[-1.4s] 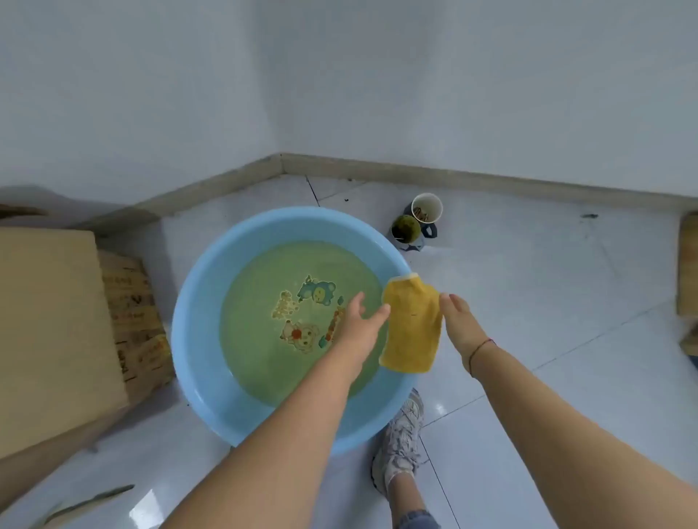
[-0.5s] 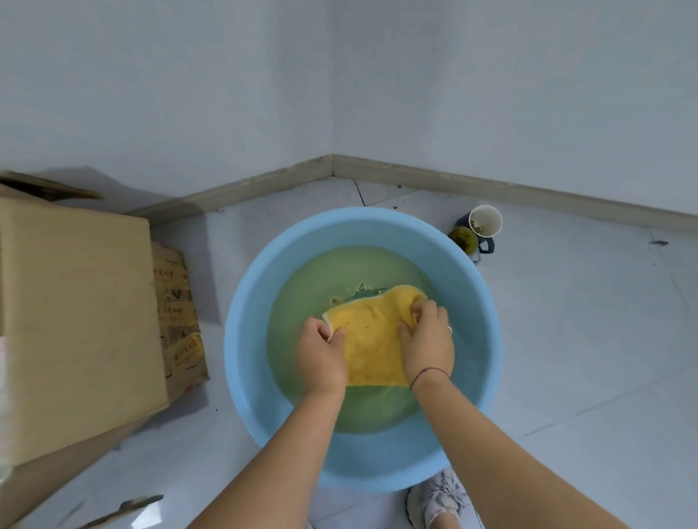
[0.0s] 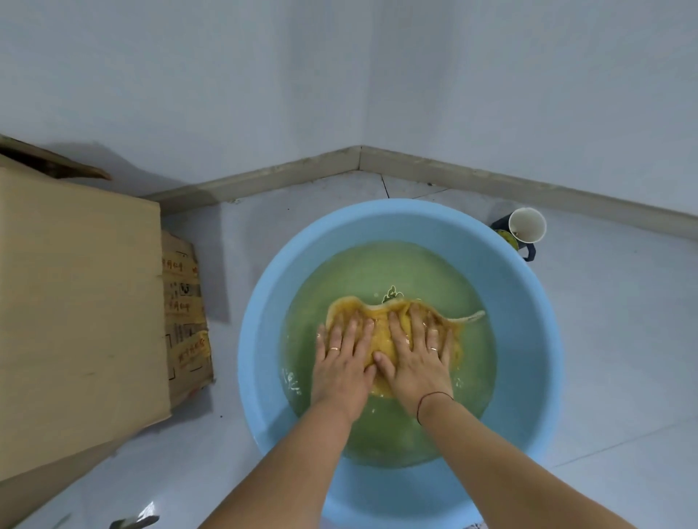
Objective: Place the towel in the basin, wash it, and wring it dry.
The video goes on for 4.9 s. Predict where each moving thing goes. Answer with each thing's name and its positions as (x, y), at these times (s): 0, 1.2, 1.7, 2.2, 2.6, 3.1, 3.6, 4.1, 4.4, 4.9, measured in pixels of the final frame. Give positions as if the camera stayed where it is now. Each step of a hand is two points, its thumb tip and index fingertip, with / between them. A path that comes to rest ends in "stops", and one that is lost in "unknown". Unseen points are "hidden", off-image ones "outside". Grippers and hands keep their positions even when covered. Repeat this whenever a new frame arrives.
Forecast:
yellow towel: (384, 336) (370, 345) (377, 340) (388, 341) (382, 354) (421, 353) (415, 355) (415, 344) (418, 355) (408, 356)
left hand: (377, 358)/(366, 319) (345, 326)/(370, 354) unknown
right hand: (376, 349)/(394, 308) (396, 361)/(382, 312) (357, 334)/(358, 319) (409, 313)/(409, 307) (368, 375)/(376, 338) (415, 276)/(382, 290) (369, 297)/(401, 317) (375, 277)/(396, 312) (374, 289)/(400, 320) (404, 320)/(395, 315)

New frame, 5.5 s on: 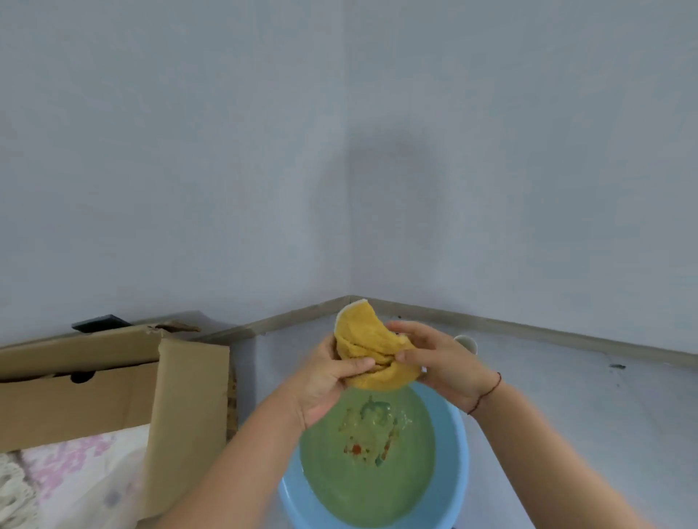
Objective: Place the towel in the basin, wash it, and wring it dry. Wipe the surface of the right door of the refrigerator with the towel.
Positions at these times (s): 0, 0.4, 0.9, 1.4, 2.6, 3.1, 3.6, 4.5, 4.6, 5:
yellow towel: (373, 349) (447, 194) hidden hidden hidden hidden hidden hidden hidden hidden
left hand: (378, 368)/(369, 336) (381, 219)/(342, 204) unknown
right hand: (391, 353)/(384, 329) (526, 86)/(483, 84) unknown

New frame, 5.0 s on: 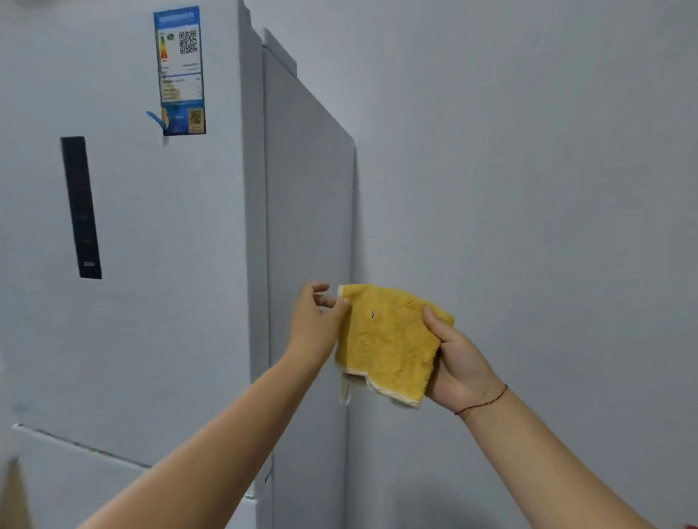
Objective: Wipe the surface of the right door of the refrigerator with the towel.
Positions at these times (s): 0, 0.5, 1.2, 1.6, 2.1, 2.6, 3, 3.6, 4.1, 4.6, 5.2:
yellow towel: (387, 342) (336, 274) (279, 174) (282, 81) (274, 270) (280, 226) (313, 136) (345, 158) (349, 168) (318, 204) (310, 304)
left hand: (345, 294)/(330, 283) (287, 280)/(287, 245) (282, 268)/(260, 228) (281, 274)/(259, 231) (284, 281)/(263, 241) (302, 273)/(260, 242) (284, 261)/(254, 229) (325, 249)/(316, 218) (322, 248)/(315, 217) (306, 267)/(294, 231) (305, 295)/(285, 268)
right hand: (420, 309)/(382, 312) (349, 251)/(331, 249) (260, 199)/(257, 162) (259, 84)/(265, 29) (263, 308)/(257, 266) (270, 260)/(261, 216) (296, 138)/(303, 102) (333, 155)/(343, 136) (341, 164)/(350, 150) (304, 209)/(311, 182) (300, 323)/(293, 293)

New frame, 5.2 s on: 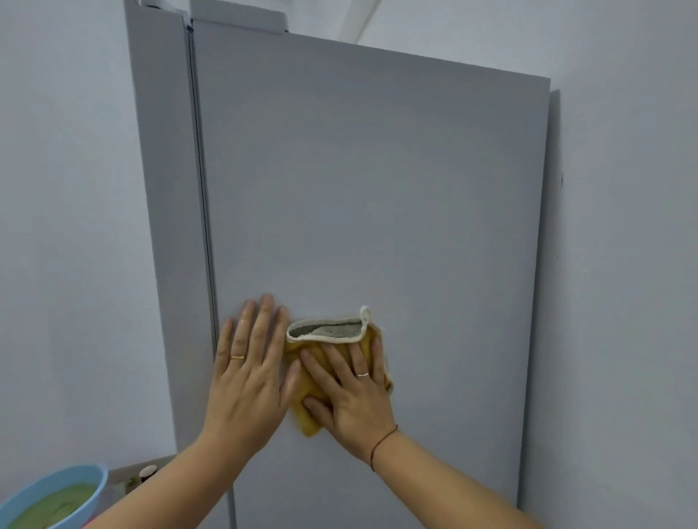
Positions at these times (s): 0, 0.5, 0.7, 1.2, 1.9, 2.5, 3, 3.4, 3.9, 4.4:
yellow towel: (338, 369) (413, 241) (445, 190) (441, 304) (487, 296) (506, 234) (495, 337) (492, 430) (458, 437) (348, 427)
left hand: (296, 355)/(277, 309) (323, 358)/(310, 309) (337, 354)/(324, 306) (357, 355)/(346, 305) (348, 357)/(347, 304) (348, 357)/(346, 306) (343, 394)/(344, 338) (318, 427)/(326, 375) (291, 472)/(307, 409) (228, 484)/(237, 426)
right hand: (307, 392)/(306, 346) (380, 255)/(392, 211) (412, 203)/(429, 159) (412, 315)/(431, 275) (460, 298)/(480, 266) (483, 235)/(507, 205) (478, 336)/(505, 310) (479, 411)/(514, 399) (448, 416)/(483, 410) (317, 424)/(359, 394)

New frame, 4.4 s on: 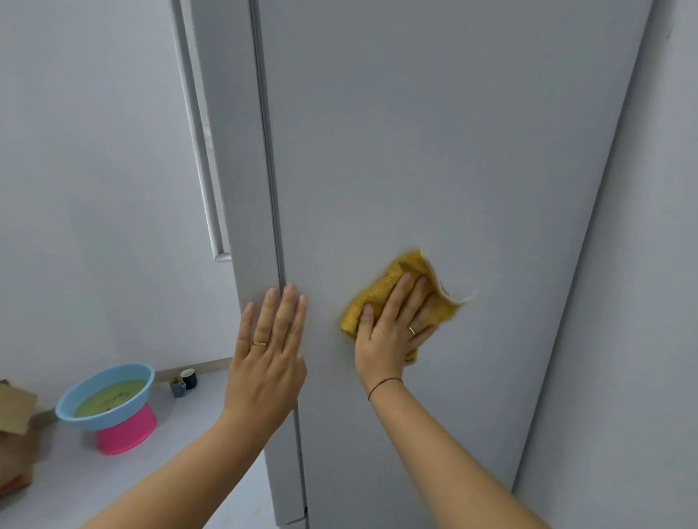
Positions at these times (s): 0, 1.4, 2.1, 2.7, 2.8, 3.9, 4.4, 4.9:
yellow towel: (399, 303) (349, 334) (316, 402) (328, 469) (330, 482) (411, 381) (417, 473) (458, 413)
left hand: (287, 347)/(294, 295) (278, 384)/(242, 337) (289, 423)/(255, 383) (312, 460)/(263, 417) (313, 460)/(264, 420) (342, 454)/(331, 417) (356, 461)/(337, 417) (362, 466)/(344, 416)
right hand: (369, 300)/(410, 274) (333, 350)/(319, 313) (293, 419)/(286, 388) (308, 482)/(297, 459) (310, 495)/(298, 474) (383, 389)/(394, 356) (394, 483)/(401, 453) (434, 418)/(451, 388)

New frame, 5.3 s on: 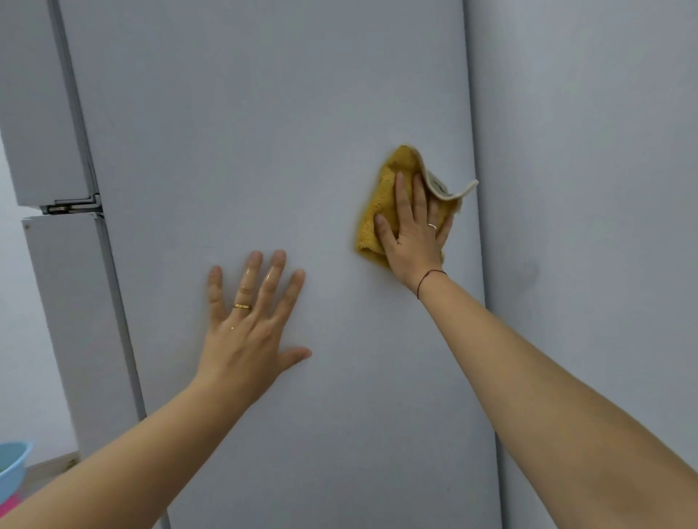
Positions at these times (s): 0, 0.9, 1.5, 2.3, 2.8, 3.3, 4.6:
yellow towel: (406, 207) (454, 314) (450, 358) (451, 476) (276, 453) (236, 472) outside
left hand: (297, 352)/(290, 271) (317, 352)/(295, 282) (316, 392)/(300, 328) (298, 465)/(276, 408) (218, 451)/(193, 401) (176, 470)/(142, 408) outside
right hand: (378, 214)/(400, 174) (435, 315)/(460, 283) (433, 359)/(461, 328) (437, 457)/(472, 442) (233, 476)/(269, 419) (209, 511)/(192, 459) outside

